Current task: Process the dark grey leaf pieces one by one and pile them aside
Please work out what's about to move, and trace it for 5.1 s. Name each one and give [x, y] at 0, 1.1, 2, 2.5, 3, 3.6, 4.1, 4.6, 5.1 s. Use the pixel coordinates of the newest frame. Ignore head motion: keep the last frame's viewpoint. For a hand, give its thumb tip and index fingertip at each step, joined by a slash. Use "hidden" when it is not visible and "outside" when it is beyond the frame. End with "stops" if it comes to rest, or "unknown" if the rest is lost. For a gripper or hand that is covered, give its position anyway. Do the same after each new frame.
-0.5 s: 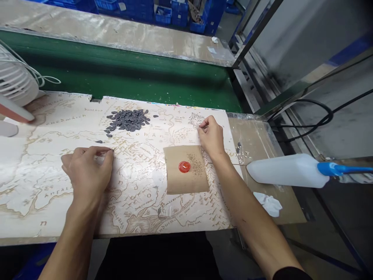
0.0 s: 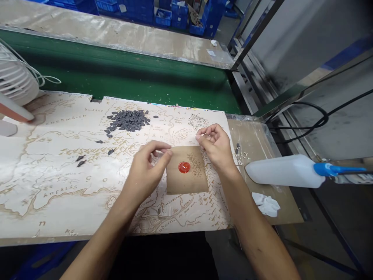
dark grey leaf piece: hidden hidden hidden hidden hidden [134, 130] [153, 150] [177, 161] [186, 167]
tiny metal pin: [197, 136] [188, 157] [178, 159] [177, 159] [180, 158] [187, 168] [199, 169] [199, 168] [191, 168]
left hand: [171, 151]/[171, 149] [190, 157]/[186, 158] [182, 160]/[175, 158] [176, 162]/[176, 166] [173, 157]/[172, 160] [133, 132]/[136, 131] [151, 153]/[153, 151] [178, 161]/[175, 161] [187, 165]/[184, 165]
right hand: [196, 136]/[207, 135] [187, 158]/[203, 165] [178, 160]/[188, 164] [175, 158]/[190, 160] [180, 156]/[195, 156] [193, 170]/[198, 174] [204, 170]/[209, 174] [201, 167]/[213, 171] [194, 166]/[209, 167]

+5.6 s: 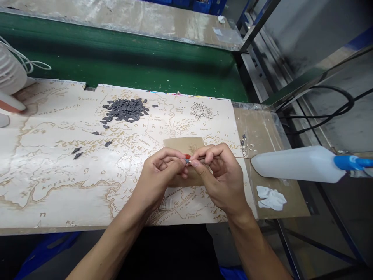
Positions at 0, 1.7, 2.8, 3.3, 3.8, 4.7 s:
dark grey leaf piece: [186, 161] [106, 142] stops
dark grey leaf piece: hidden hidden [163, 148] [161, 155] [163, 155] [157, 156]
tiny metal pin: hidden [204, 120] [191, 160] [188, 161] [199, 160] [206, 165]
left hand: [189, 159]/[185, 159] [106, 142]/[106, 143] [166, 150]/[163, 148] [158, 155]/[161, 157] [160, 156]/[162, 158] [156, 157]/[156, 157]
right hand: [192, 160]/[207, 164] [207, 121]/[204, 123] [193, 159]/[193, 162] [191, 159]/[192, 165] [202, 162]/[203, 167] [207, 161]/[207, 166]

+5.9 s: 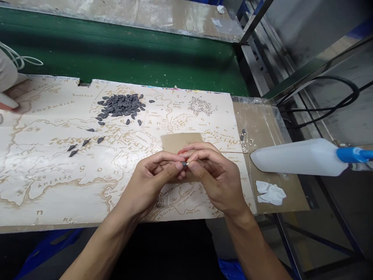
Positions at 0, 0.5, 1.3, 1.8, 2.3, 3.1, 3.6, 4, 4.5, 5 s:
dark grey leaf piece: [185, 164] [184, 164] hidden hidden hidden [56, 160] stops
dark grey leaf piece: hidden hidden hidden hidden hidden hidden [149, 123] [159, 132] [173, 137] [183, 144]
tiny metal pin: hidden hidden hidden hidden hidden hidden [193, 113] [194, 113] [187, 125] [185, 140]
right hand: [188, 163]/[187, 165] [187, 161]/[184, 163] [262, 218]/[264, 231] [265, 231]/[269, 247] [233, 157]/[243, 172] [197, 116]/[194, 119] [197, 113]/[192, 116] [199, 115]/[193, 117] [182, 119]/[187, 120] [179, 137]/[199, 133]

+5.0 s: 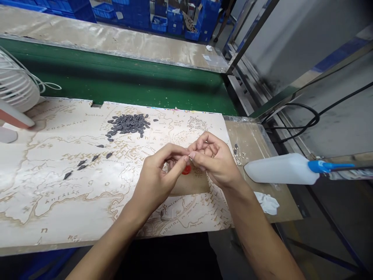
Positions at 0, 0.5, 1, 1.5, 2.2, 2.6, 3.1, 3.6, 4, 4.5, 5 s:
dark grey leaf piece: [188, 159] [182, 158] [182, 164] [181, 164] [173, 164] [174, 164] [192, 169] [190, 170] [189, 170] [181, 166] [145, 159]
tiny metal pin: [190, 156] [185, 154] [186, 160] [189, 159] [189, 168] [195, 170] [195, 171] [193, 169] [190, 169] [185, 165] hidden
left hand: [188, 158]/[190, 156] [185, 154]/[184, 156] [189, 161]/[186, 161] [182, 160]/[181, 159] [176, 161]/[175, 162] [177, 162]/[174, 160] [191, 168]/[191, 167] [190, 169]/[190, 167] [190, 168]/[190, 166] [179, 166]/[178, 164] unknown
right hand: [186, 154]/[200, 150] [181, 155]/[186, 151] [181, 164]/[188, 161] [188, 158]/[191, 161] [193, 167]/[190, 171] [198, 167]/[196, 171] [194, 169]/[196, 172] [192, 168]/[193, 171] [191, 168]/[191, 169] [191, 164]/[193, 163] [206, 162]/[214, 162]

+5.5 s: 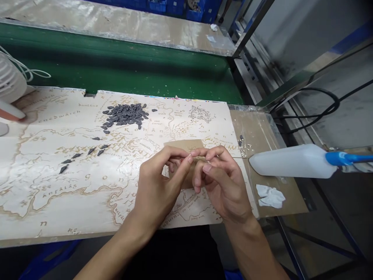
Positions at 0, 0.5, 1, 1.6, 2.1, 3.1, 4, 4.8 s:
dark grey leaf piece: hidden hidden hidden hidden hidden hidden [145, 131] [185, 162]
tiny metal pin: [192, 155] [188, 154] [183, 153] [186, 159] [186, 162] [193, 161] [197, 159] [194, 164]
left hand: [194, 158]/[192, 159] [190, 155]/[189, 158] [184, 153]/[183, 156] [190, 157]/[189, 162] [188, 161]/[193, 162] [147, 138]/[146, 133] [144, 137]/[143, 133] [189, 159]/[183, 161]
right hand: [201, 163]/[208, 162] [195, 158]/[202, 158] [195, 157]/[203, 157] [188, 160]/[182, 157] [189, 163]/[184, 161] [198, 159]/[194, 162] [200, 159]/[198, 161] [192, 162]/[194, 166]

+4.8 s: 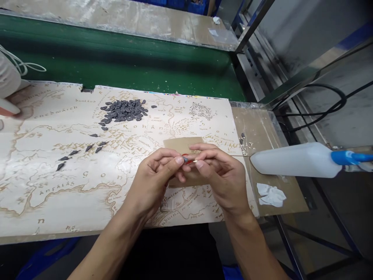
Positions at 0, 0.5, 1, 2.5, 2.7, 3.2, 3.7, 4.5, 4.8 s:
dark grey leaf piece: [185, 159] [187, 160] [186, 160] [101, 150] stops
tiny metal pin: hidden hidden hidden [192, 132] [186, 145] [190, 152] [192, 158] [189, 160] [198, 156]
left hand: [189, 156]/[183, 159] [191, 158]/[183, 160] [189, 159]/[183, 160] [163, 147]/[167, 138] [181, 149]/[190, 143] [188, 154]/[191, 159] [194, 158]/[192, 162] [140, 119]/[142, 118] [139, 123]/[141, 123]
right hand: [193, 160]/[194, 164] [191, 160]/[191, 163] [189, 160]/[189, 161] [191, 132]/[192, 134] [181, 146]/[187, 148] [187, 154]/[190, 151] [189, 160]/[192, 159] [194, 162]/[196, 166] [201, 159]/[201, 164]

